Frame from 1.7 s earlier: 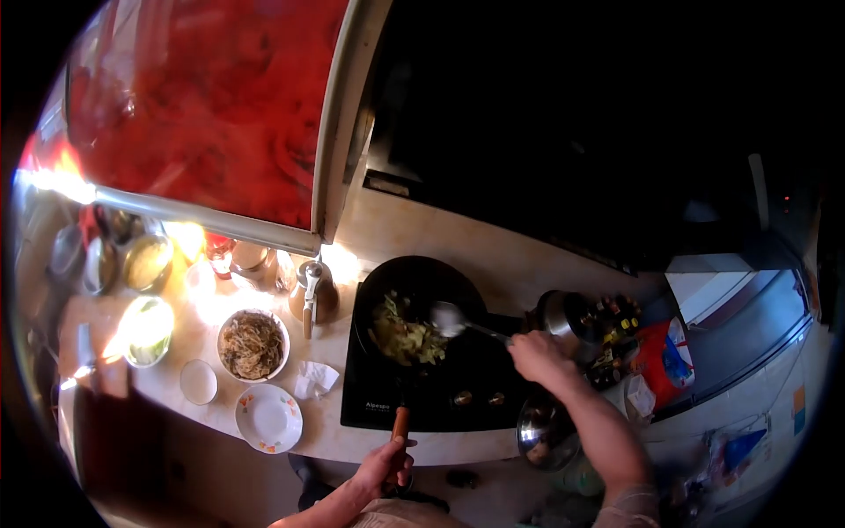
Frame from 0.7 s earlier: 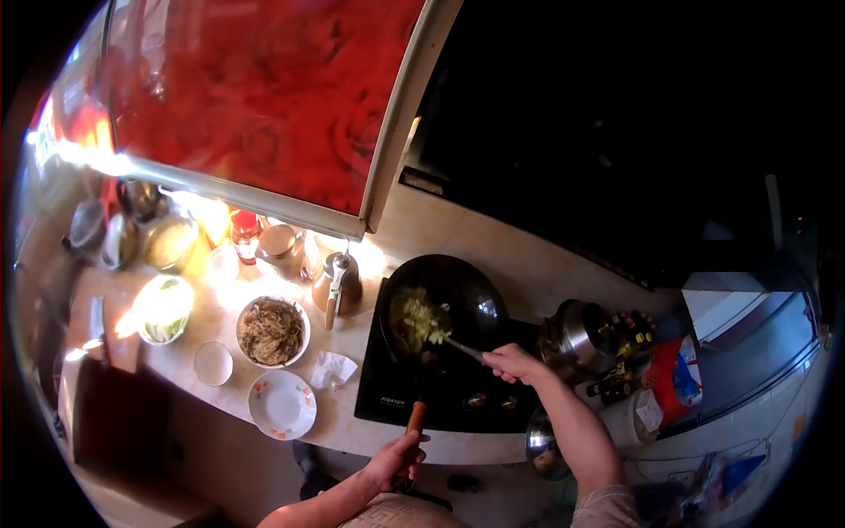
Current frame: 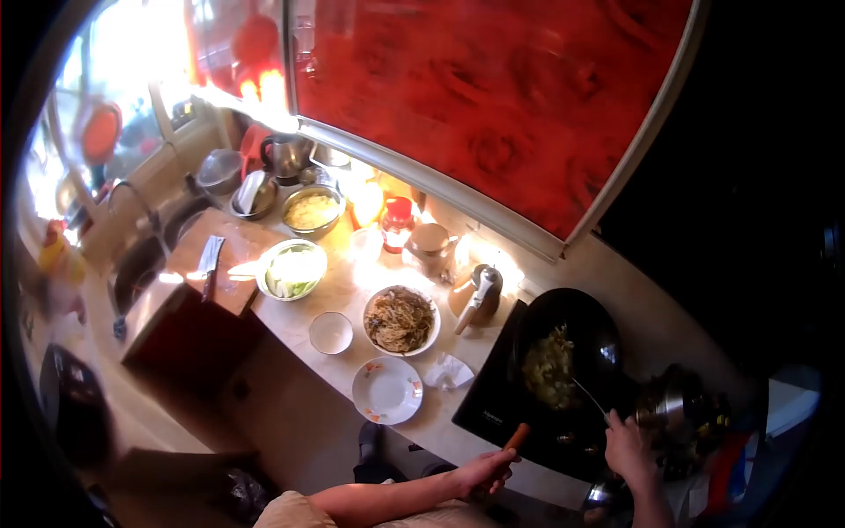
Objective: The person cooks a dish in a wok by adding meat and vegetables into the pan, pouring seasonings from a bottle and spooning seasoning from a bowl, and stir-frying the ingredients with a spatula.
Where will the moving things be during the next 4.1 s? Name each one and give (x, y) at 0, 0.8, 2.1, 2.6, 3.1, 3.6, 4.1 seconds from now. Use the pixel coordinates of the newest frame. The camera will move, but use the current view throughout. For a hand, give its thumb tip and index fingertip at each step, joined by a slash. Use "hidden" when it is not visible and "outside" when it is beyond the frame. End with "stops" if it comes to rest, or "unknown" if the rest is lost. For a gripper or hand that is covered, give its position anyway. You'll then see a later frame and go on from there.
metal spatula: (588, 395) (589, 375) (582, 407) (576, 367) (594, 421) (587, 397) (614, 384)
right hand: (610, 440)/(615, 418) (605, 396)/(607, 410) (598, 451)/(605, 429) (577, 395)/(588, 381) (609, 460)/(615, 439) (598, 434)/(603, 415) (633, 422)/(631, 401)

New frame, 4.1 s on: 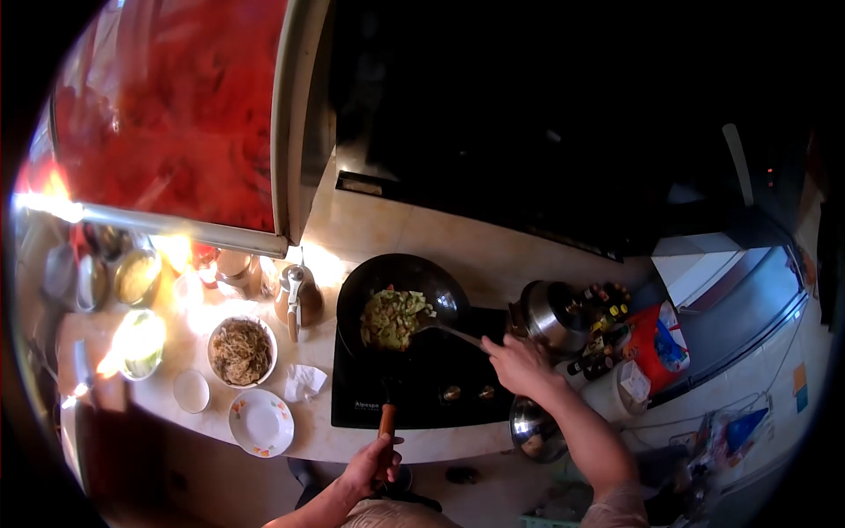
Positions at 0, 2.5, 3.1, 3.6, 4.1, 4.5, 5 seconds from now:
metal spatula: (457, 333) (427, 379) stops
large sauce bottle with yellow cap and red label: (598, 333) (652, 319) (555, 360) (541, 356) (523, 344) (510, 322) (523, 320)
left hand: (386, 436)/(401, 443) outside/(471, 517) (484, 321)/(473, 337) (471, 321)/(465, 334) (437, 311)/(430, 312) (365, 371)/(365, 376) (360, 375)/(362, 379)
right hand: (498, 361)/(486, 341) (653, 327)/(655, 327) (507, 370)/(523, 357) (491, 366)/(510, 351) (465, 336)/(483, 328) (455, 318)/(465, 304) (465, 333)/(474, 320)

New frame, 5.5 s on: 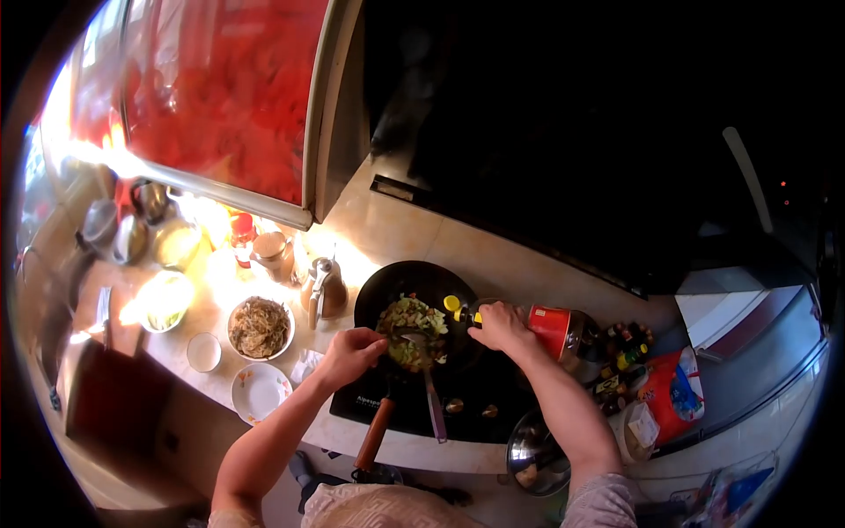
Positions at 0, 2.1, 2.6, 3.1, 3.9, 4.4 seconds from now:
metal spatula: (429, 383) (476, 389) (437, 384) (409, 379) (452, 369) (448, 334)
large sauce bottle with yellow cap and red label: (535, 327) (668, 362) (637, 366) (612, 368) stops
left hand: (385, 343)/(383, 349) (495, 450)/(502, 424) unknown
right hand: (474, 331)/(486, 321) (672, 366)/(668, 368) unknown

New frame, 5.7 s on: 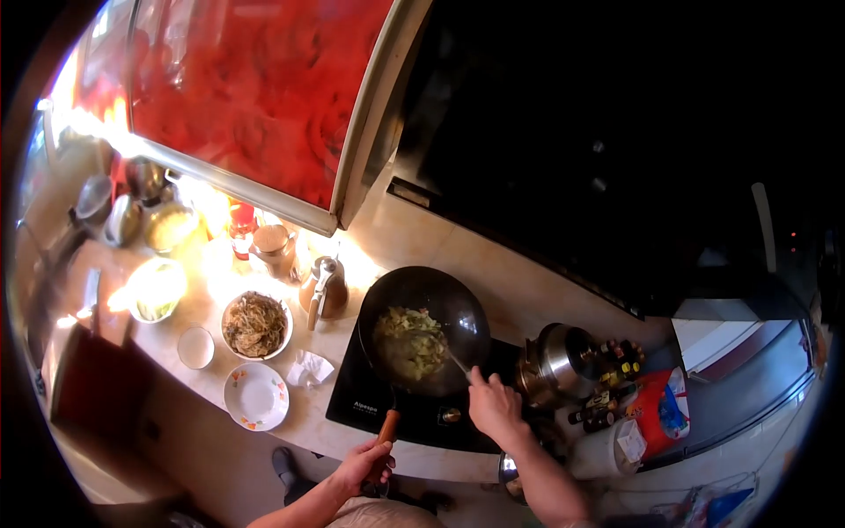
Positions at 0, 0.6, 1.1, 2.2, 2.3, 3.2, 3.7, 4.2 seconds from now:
metal spatula: (456, 359) (461, 382) (456, 372) (446, 311) (426, 317) (448, 360) (462, 393) (473, 350)
right hand: (472, 392)/(475, 369) (489, 415)/(491, 396) (475, 412)/(476, 392) (449, 352)/(458, 336) (439, 359)/(447, 342) (457, 392)/(461, 370) (491, 420)/(491, 399) (499, 360)/(503, 372)

